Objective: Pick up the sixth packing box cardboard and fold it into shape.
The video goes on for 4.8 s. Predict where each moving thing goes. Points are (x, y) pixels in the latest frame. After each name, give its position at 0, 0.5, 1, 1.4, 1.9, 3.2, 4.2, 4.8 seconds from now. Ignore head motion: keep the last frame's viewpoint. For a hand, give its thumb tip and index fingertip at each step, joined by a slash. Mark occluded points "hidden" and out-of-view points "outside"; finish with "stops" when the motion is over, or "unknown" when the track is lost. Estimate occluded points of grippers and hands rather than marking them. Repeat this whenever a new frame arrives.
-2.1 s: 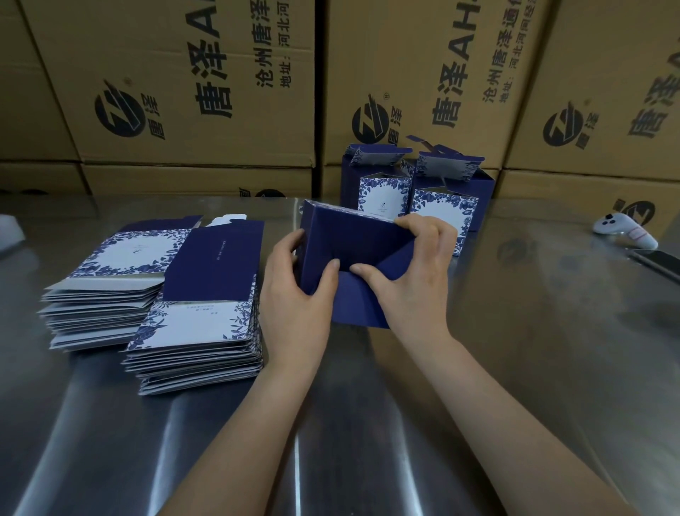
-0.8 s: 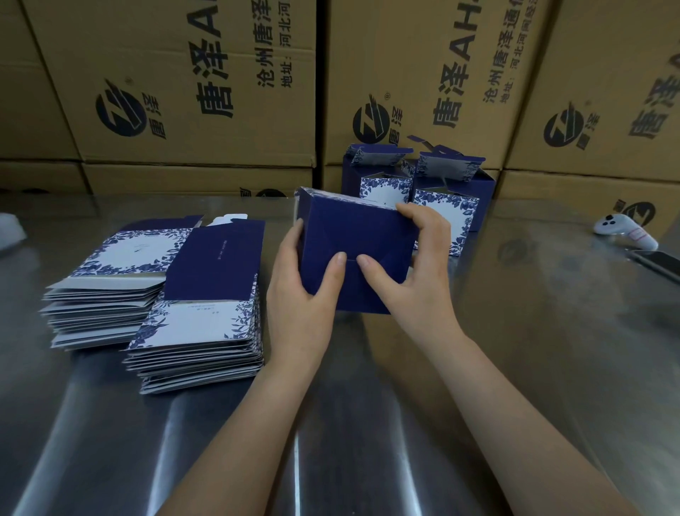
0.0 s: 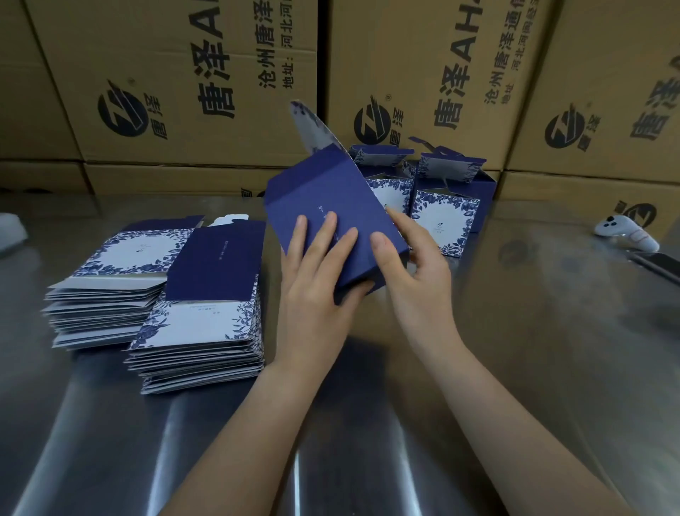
navy and white floral packing box: (338, 223) (352, 238) (343, 264) (336, 276) (331, 243) (365, 252) (363, 252) (359, 252)
left hand: (364, 279)/(347, 231) (316, 249)/(292, 210) (292, 227)/(302, 228) (274, 232)/(295, 267) (271, 243)/(273, 235) (320, 288)/(312, 240) stops
right hand: (375, 234)/(378, 213) (424, 253)/(409, 242) (413, 261)/(392, 251) (407, 254)/(398, 245) (386, 257)/(365, 239) (335, 281)/(342, 285) (329, 292)/(333, 282) (320, 290)/(324, 286)

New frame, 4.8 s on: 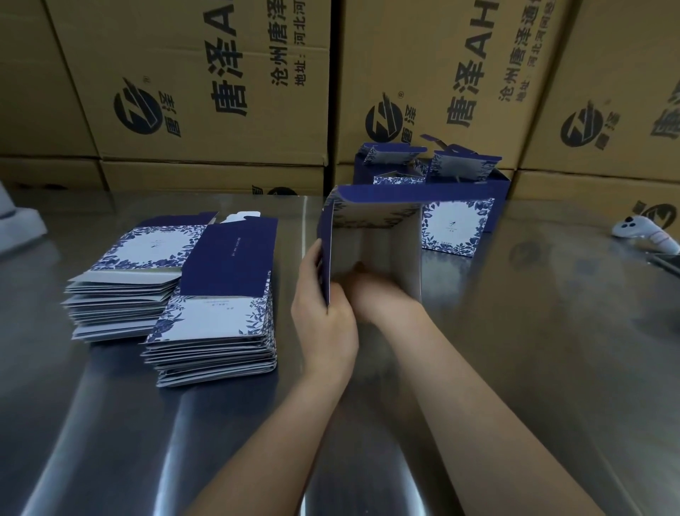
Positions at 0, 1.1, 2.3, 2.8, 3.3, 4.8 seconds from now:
navy and white floral packing box: (372, 250) (374, 250) (346, 238) (345, 243) (349, 241) (362, 242)
left hand: (329, 287)/(321, 241) (329, 285)/(325, 239) (325, 258)/(295, 218) (301, 263)/(281, 219) (308, 263)/(299, 215) (335, 258)/(316, 219)
right hand: (332, 288)/(335, 284) (331, 263)/(336, 266) (356, 239)/(326, 214) (435, 244)/(422, 219) (393, 237)/(416, 193) (397, 247)/(401, 198)

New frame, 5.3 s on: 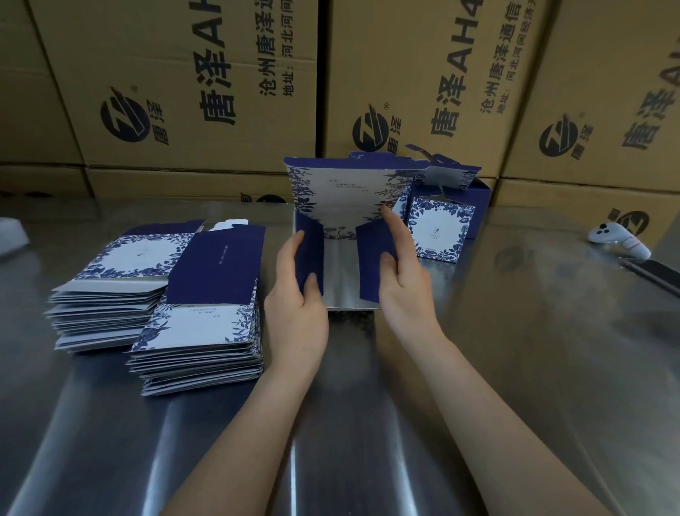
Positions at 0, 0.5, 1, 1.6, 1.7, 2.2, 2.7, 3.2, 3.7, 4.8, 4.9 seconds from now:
navy and white floral packing box: (344, 250) (344, 254) (345, 259) (343, 271) (343, 277) (337, 286) (338, 284) (339, 284) (337, 284) (349, 291) (349, 291)
left hand: (309, 278)/(300, 232) (310, 272)/(293, 231) (303, 256)/(296, 240) (301, 240)/(287, 222) (299, 230)/(294, 226) (286, 230)/(289, 233) (300, 243)/(297, 227) (297, 261)/(298, 225) (304, 267)/(295, 231) (312, 258)/(315, 237) (310, 256)/(308, 230)
right hand: (386, 257)/(383, 205) (382, 253)/(393, 224) (388, 246)/(393, 215) (379, 239)/(384, 214) (376, 238)/(379, 223) (381, 236)/(381, 223) (376, 246)/(364, 239) (378, 247)/(378, 234) (374, 261)/(375, 237) (379, 253)/(394, 215) (378, 252)/(390, 212)

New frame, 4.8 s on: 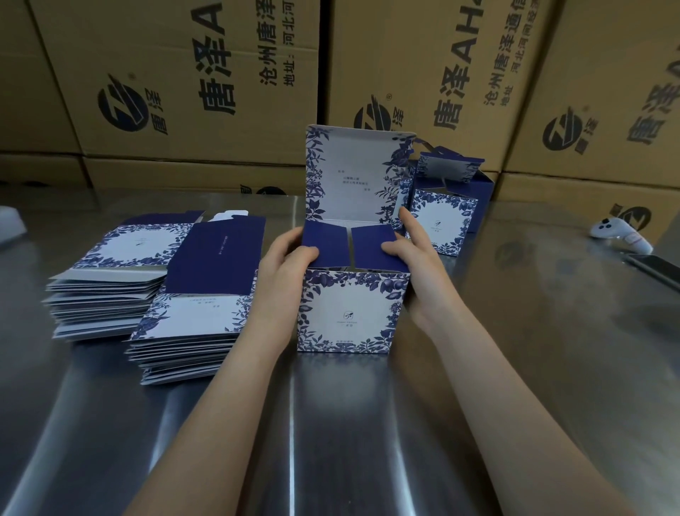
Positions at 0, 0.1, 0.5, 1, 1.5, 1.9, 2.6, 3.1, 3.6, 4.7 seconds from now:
navy and white floral packing box: (350, 282) (350, 282) (349, 283) (349, 285) (346, 284) (348, 282) (343, 274) stops
left hand: (313, 249)/(316, 227) (311, 246)/(309, 220) (310, 243)/(287, 194) (299, 237)/(303, 221) (310, 243)/(306, 227) (315, 241)/(310, 216) (329, 250)/(307, 216) (327, 251)/(307, 216) (324, 254)/(330, 241) (340, 253)/(344, 242)
right hand: (381, 244)/(396, 206) (380, 243)/(393, 203) (379, 245)/(386, 216) (391, 233)/(385, 222) (389, 236)/(381, 224) (394, 234)/(382, 217) (387, 235)/(369, 228) (375, 251)/(372, 232) (375, 250)/(373, 234) (360, 253)/(359, 240)

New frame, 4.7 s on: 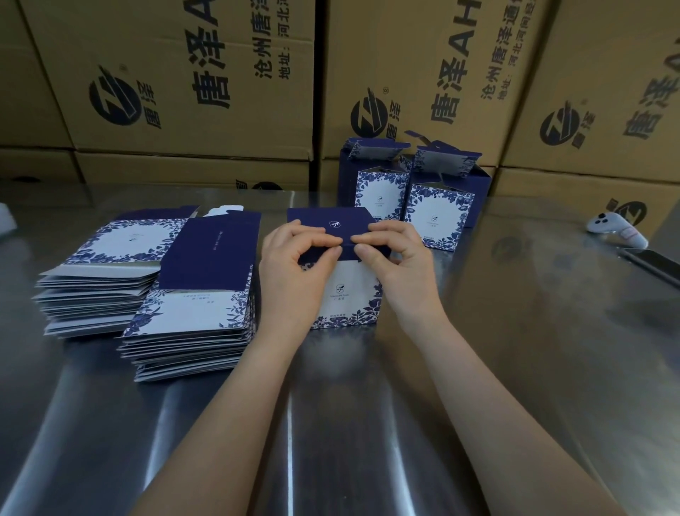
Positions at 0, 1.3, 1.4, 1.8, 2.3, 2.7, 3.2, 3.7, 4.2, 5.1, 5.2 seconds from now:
navy and white floral packing box: (336, 266) (335, 266) (335, 266) (334, 266) (334, 266) (333, 265) (333, 266) (333, 265) (333, 265) (333, 251) (338, 245)
left hand: (336, 248)/(340, 237) (313, 243)/(314, 237) (311, 244)/(311, 233) (309, 242)/(312, 233) (329, 247)/(329, 236) (331, 246)/(332, 239) (340, 244)/(341, 241) (309, 240)/(315, 227) (305, 240)/(305, 220) (317, 247)/(293, 216) (318, 251)/(307, 229)
right hand: (356, 248)/(355, 234) (374, 245)/(372, 236) (374, 246)/(373, 232) (373, 245)/(373, 234) (351, 250)/(352, 234) (349, 247)/(351, 236) (345, 244)/(347, 235) (356, 243)/(356, 230) (358, 242)/(356, 233) (361, 243)/(350, 225) (365, 238)/(357, 220)

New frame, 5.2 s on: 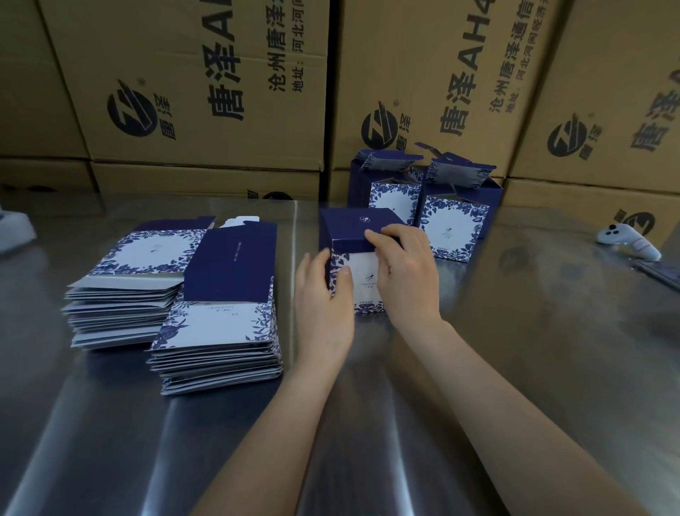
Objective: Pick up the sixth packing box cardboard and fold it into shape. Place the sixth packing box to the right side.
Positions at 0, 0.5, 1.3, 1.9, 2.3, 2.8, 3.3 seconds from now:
navy and white floral packing box: (363, 259) (381, 234) (415, 227) (411, 218) stops
navy and white floral packing box: (457, 211) (457, 211) (480, 213) stops
left hand: (341, 264)/(328, 242) (395, 303)/(403, 308) (398, 315)/(407, 320) (398, 317)/(407, 320) (390, 306)/(397, 310) (316, 253)/(323, 234) (285, 260)/(273, 233)
right hand: (386, 250)/(377, 233) (400, 223)/(396, 204) (418, 239)/(428, 198) (412, 248)/(413, 219) (387, 269)/(375, 259) (358, 303)/(341, 304) (357, 314)/(340, 316)

